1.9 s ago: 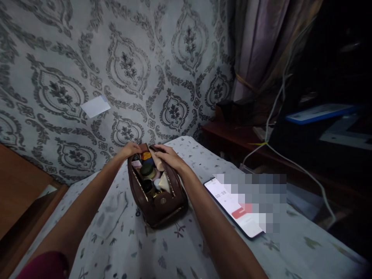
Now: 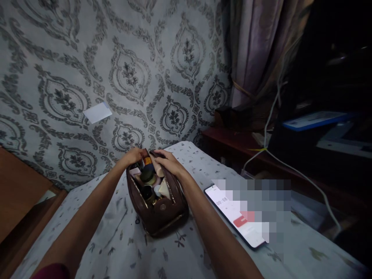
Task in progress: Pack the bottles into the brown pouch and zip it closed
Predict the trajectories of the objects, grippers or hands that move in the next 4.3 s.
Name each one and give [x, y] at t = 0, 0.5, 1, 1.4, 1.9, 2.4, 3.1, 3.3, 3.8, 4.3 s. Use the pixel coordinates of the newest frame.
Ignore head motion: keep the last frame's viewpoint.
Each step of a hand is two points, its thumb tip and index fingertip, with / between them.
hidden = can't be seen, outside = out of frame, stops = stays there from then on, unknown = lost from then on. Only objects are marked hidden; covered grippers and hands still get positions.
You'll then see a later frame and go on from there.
left hand: [139, 159]/[142, 159] [142, 157]/[143, 155] [143, 158]/[148, 156] [143, 158]/[147, 158] [137, 149]/[137, 148] [143, 145]/[142, 146] [140, 145]/[140, 143] [140, 146]/[141, 144] [139, 157]/[146, 151] [141, 167]/[148, 154]
right hand: [155, 159]/[151, 151] [155, 160]/[150, 152] [155, 160]/[150, 152] [155, 160]/[150, 152] [154, 162]/[149, 153] [154, 161]/[150, 153] [155, 161]/[150, 152] [153, 160]/[148, 153] [147, 167]/[141, 151] [153, 168]/[149, 158]

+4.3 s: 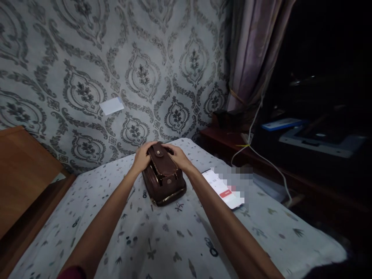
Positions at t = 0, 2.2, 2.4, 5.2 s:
left hand: [152, 153]/[157, 143] [141, 149]/[142, 149] unknown
right hand: [162, 153]/[158, 146] [153, 175]/[160, 155] [153, 175]/[160, 155] [150, 177]/[160, 158]

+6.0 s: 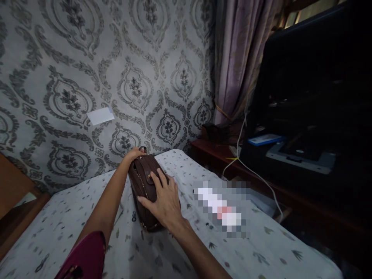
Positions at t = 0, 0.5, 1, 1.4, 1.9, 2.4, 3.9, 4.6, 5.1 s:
left hand: [147, 149]/[145, 152] [148, 157]/[145, 156] unknown

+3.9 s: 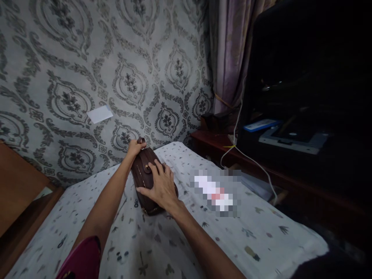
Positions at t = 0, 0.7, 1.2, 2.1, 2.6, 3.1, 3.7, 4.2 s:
left hand: [146, 144]/[143, 146] [135, 151]/[131, 154] [135, 147]/[130, 152] [147, 149]/[144, 149] [148, 148]/[145, 151] [136, 152]/[133, 155] [137, 156]/[134, 158] [149, 158]/[146, 156]
right hand: [139, 189]/[149, 165] [140, 188]/[150, 164] [141, 188]/[150, 165] [141, 189]/[149, 167] [141, 189]/[149, 168] [144, 188]/[150, 168] [143, 188]/[149, 169] [147, 191]/[153, 171]

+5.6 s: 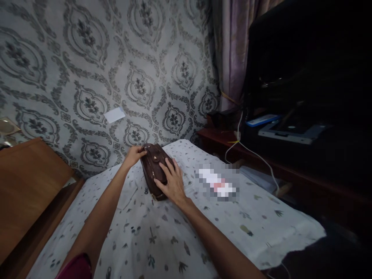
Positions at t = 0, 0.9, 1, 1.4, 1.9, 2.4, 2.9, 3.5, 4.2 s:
right hand: [157, 178]/[159, 164] [159, 177]/[159, 164] [159, 177]/[159, 164] [159, 177]/[159, 164] [160, 177]/[159, 165] [173, 170]/[166, 160] [172, 167]/[168, 158] [165, 171]/[164, 161] [165, 171]/[164, 161]

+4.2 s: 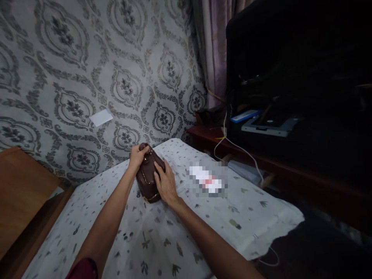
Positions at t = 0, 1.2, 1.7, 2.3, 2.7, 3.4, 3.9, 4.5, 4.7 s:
left hand: [149, 147]/[149, 150] [138, 159]/[136, 163] [151, 153]/[150, 153] [153, 152]/[149, 155] [145, 154]/[144, 153] [140, 160]/[139, 161] [140, 164]/[138, 166] [153, 155]/[151, 155] [152, 151]/[150, 154]
right hand: [156, 172]/[154, 162] [150, 178]/[149, 166] [149, 178]/[153, 167] [148, 180]/[150, 167] [149, 179]/[150, 166] [149, 179]/[148, 166] [149, 179]/[149, 166] [156, 176]/[156, 168] [156, 176]/[155, 170]

